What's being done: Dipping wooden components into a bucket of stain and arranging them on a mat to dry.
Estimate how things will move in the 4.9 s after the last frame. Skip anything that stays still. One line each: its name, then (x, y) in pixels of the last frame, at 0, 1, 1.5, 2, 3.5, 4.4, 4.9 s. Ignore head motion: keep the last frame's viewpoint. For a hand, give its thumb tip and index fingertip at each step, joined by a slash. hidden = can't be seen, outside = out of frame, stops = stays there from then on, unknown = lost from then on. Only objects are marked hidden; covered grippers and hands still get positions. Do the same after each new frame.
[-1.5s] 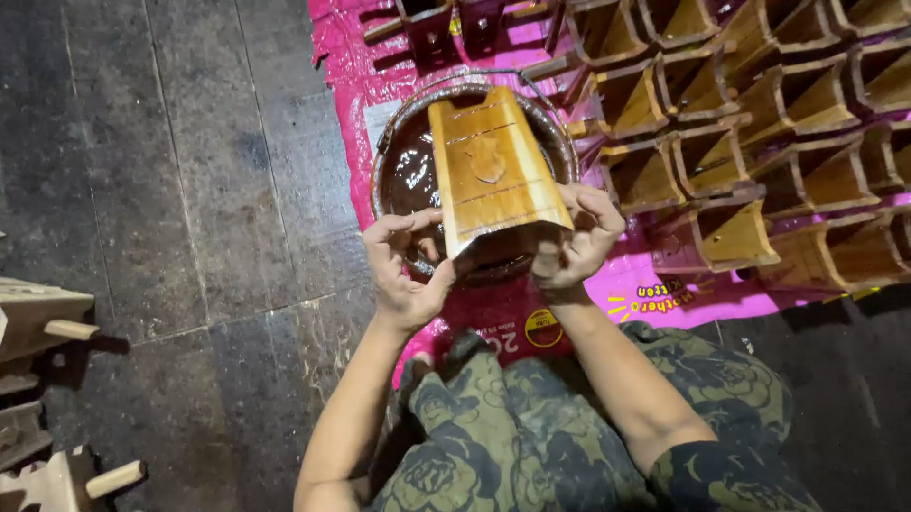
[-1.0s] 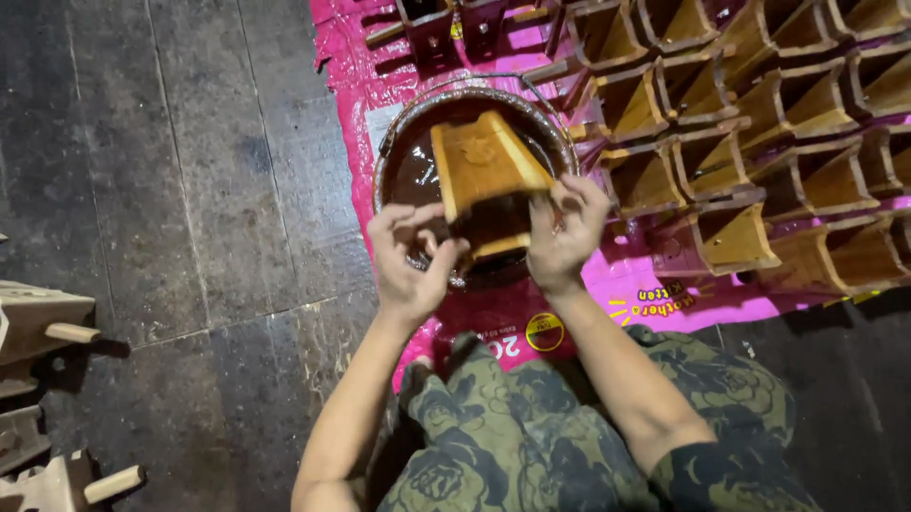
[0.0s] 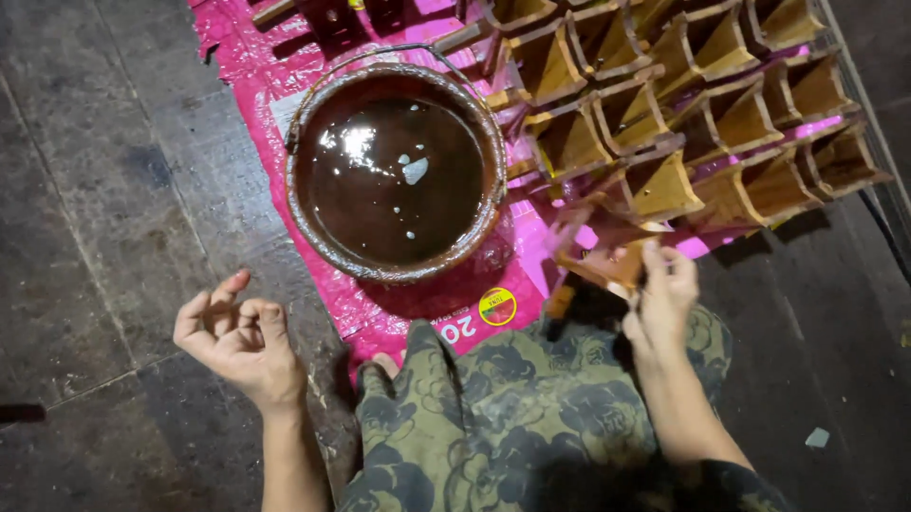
tapered wooden box with peg: (605, 249) (586, 221) stops
tapered wooden box with peg: outside outside outside outside (174, 242) (354, 199) (362, 181)
left hand: (266, 302)/(210, 303) (289, 304)/(239, 299) (270, 310)/(209, 314) (43, 469)/outside (153, 269)/(130, 266) (281, 179)/(284, 161) (217, 274)/(220, 264)
right hand: (653, 243)/(657, 252) (613, 237)/(612, 248) (617, 263)/(633, 271) (483, 235)/(494, 212) (306, 325)/(290, 277) (411, 224)/(417, 201) (405, 199)/(412, 173)

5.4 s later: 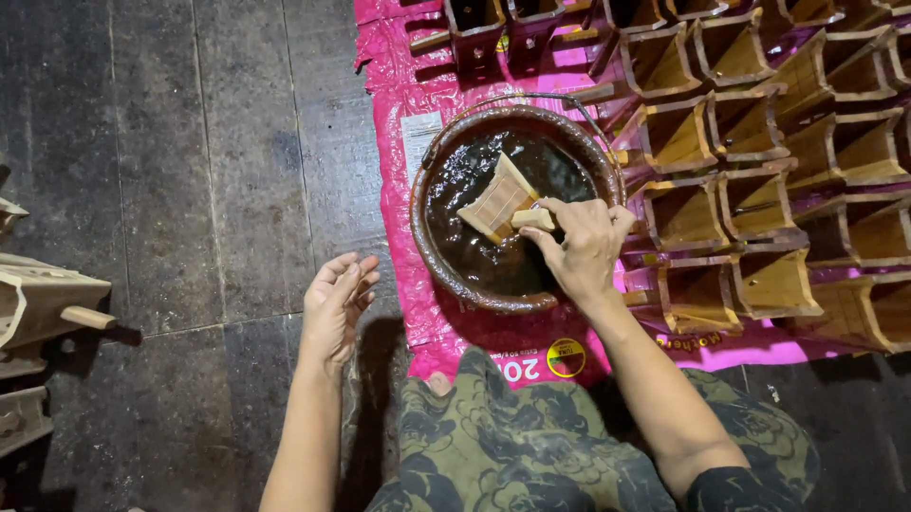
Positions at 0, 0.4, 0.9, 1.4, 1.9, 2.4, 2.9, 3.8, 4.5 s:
tapered wooden box with peg: (500, 202) (494, 203) (495, 201) (500, 191) (505, 188) (508, 175) (522, 198) (538, 196) (540, 197)
left hand: (357, 267)/(354, 257) (358, 265)/(351, 255) (378, 256)/(368, 244) (441, 209)/(421, 198) (462, 191)/(439, 197) (486, 202)/(435, 191) (507, 220)/(457, 201) (517, 232)/(456, 211) (520, 235)/(459, 215)
right hand: (526, 232)/(540, 205) (514, 207)/(520, 179) (520, 208)/(524, 185) (538, 228)/(566, 209) (547, 251)/(580, 234) (546, 267)/(582, 238) (580, 253)/(607, 233) (593, 200)/(626, 167) (602, 192)/(610, 164)

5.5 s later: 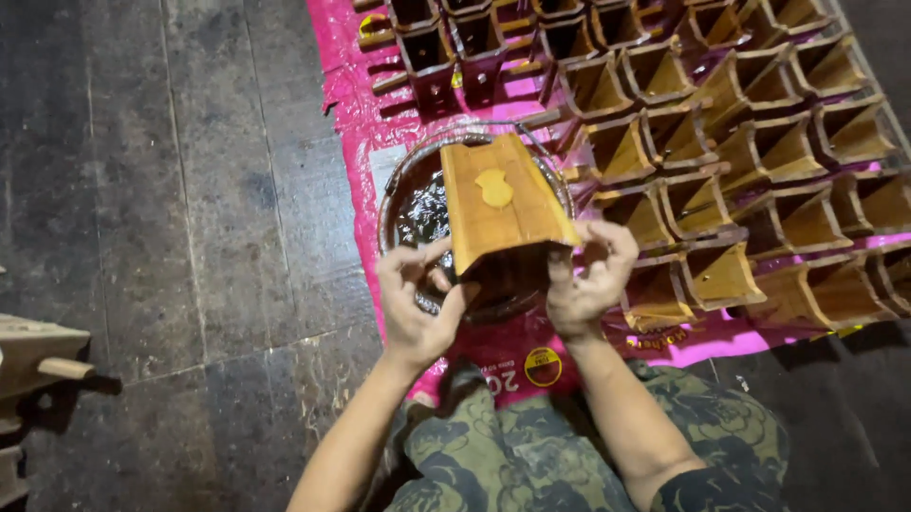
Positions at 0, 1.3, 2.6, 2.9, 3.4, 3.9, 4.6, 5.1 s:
tapered wooden box with peg: (503, 206) (494, 213) (479, 228) (483, 228) (487, 219) (462, 211) (467, 210) (481, 223)
left hand: (468, 282)/(421, 260) (458, 278)/(423, 252) (458, 275)/(413, 253) (463, 276)/(416, 252) (466, 250)/(415, 221) (474, 247)/(441, 201) (482, 238)/(460, 161) (462, 271)/(391, 240)
right hand: (555, 239)/(596, 220) (538, 239)/(577, 226) (522, 230)/(546, 220) (530, 230)/(562, 217) (551, 227)/(573, 203) (492, 242)/(456, 183) (474, 224)/(471, 170) (521, 227)/(538, 171)

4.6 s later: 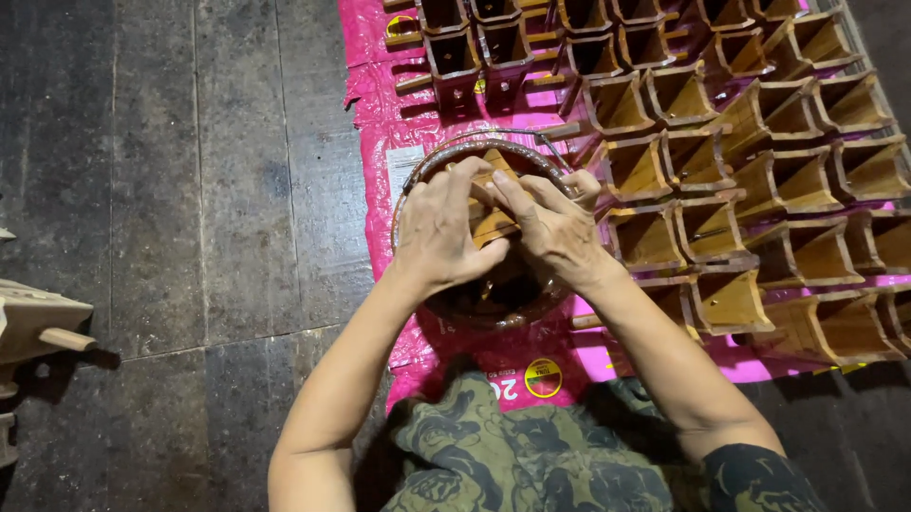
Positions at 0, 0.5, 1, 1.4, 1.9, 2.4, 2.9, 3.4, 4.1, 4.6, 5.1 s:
tapered wooden box with peg: (491, 213) (502, 228) (504, 226) (537, 204) (520, 243) (497, 231) (501, 227) (515, 234) (523, 48) (541, 52) (528, 71)
brown bucket of stain: (487, 232) (487, 232) (487, 232) (487, 232) (487, 232) (487, 232) (487, 232) (487, 232) (487, 232) (489, 234) (466, 251)
left hand: (503, 243)/(489, 164) (481, 274)/(411, 237) (494, 281)/(436, 246) (509, 266)/(433, 209) (482, 287)/(432, 248) (452, 246)/(408, 205) (462, 220)/(429, 186) (480, 235)/(442, 199) (381, 183)/(353, 167) (415, 271)/(397, 254) (392, 290)/(378, 272)
right hand: (497, 228)/(499, 174) (540, 236)/(563, 181) (531, 226)/(582, 196) (589, 230)/(656, 182) (545, 277)/(600, 240) (517, 276)/(560, 242) (522, 258)/(558, 235) (523, 273)/(563, 246) (553, 73)/(573, 92) (569, 64)/(576, 80) (547, 86)/(564, 103)

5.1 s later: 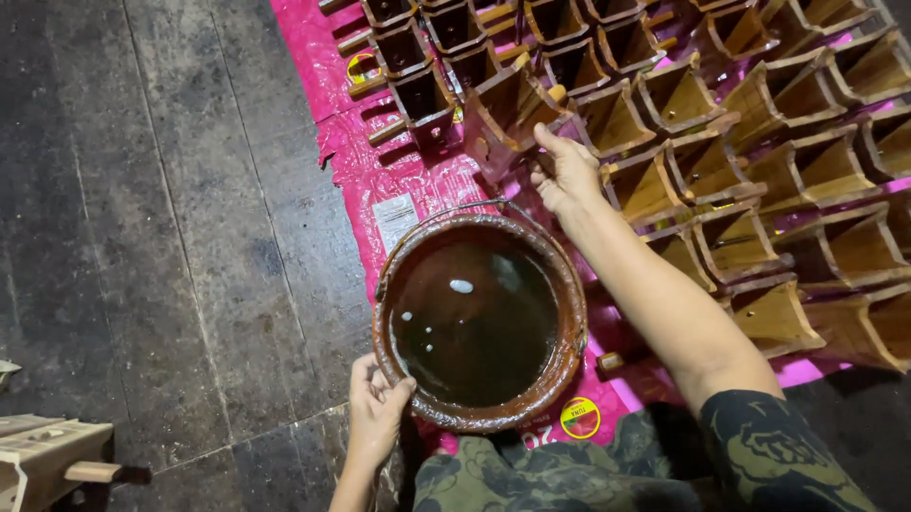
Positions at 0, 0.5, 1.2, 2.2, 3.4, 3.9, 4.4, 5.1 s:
tapered wooden box with peg: (510, 117) (493, 140) (498, 143) stops
brown bucket of stain: (478, 321) (474, 327) (471, 324) (476, 324) (345, 380) (282, 418) (279, 430) (272, 429)
left hand: (408, 380)/(390, 361) (405, 384)/(388, 366) (404, 384)/(387, 366) (382, 369)/(384, 358) (248, 446)/(260, 438) (184, 494)/(198, 490) outside outside
right hand: (533, 129)/(555, 141) (511, 153)/(528, 162) (506, 164)/(541, 167) (524, 171)/(530, 163) (395, 303)/(398, 306) (333, 333)/(335, 338) (326, 346)/(329, 349) (436, 330)/(433, 317)

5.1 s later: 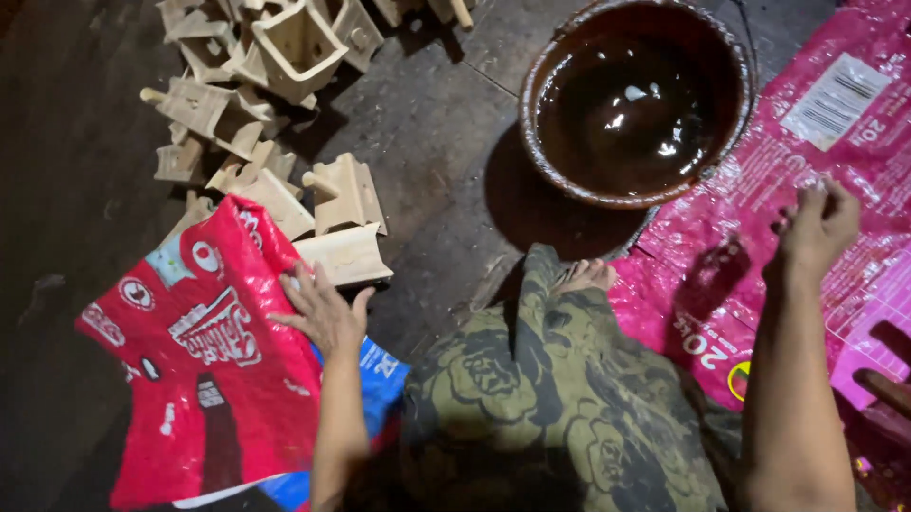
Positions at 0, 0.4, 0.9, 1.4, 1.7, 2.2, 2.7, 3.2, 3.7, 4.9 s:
tapered wooden box with peg: (344, 195) (344, 195) (350, 200) (457, 111) outside (639, 107) (632, 117) (620, 108) (628, 107) (662, 75)
red and blue plastic sack: (214, 356) (132, 401) hidden hidden hidden hidden hidden hidden hidden hidden
left hand: (373, 288)/(315, 264) (243, 290)/(208, 285) (329, 196)/(317, 182) unknown
right hand: (819, 190)/(825, 181) (809, 193)/(816, 188) (897, 146)/(903, 135) outside outside outside (854, 229)/(869, 217) (789, 183)/(803, 168) (785, 175)/(798, 162) (679, 124)/(691, 137)

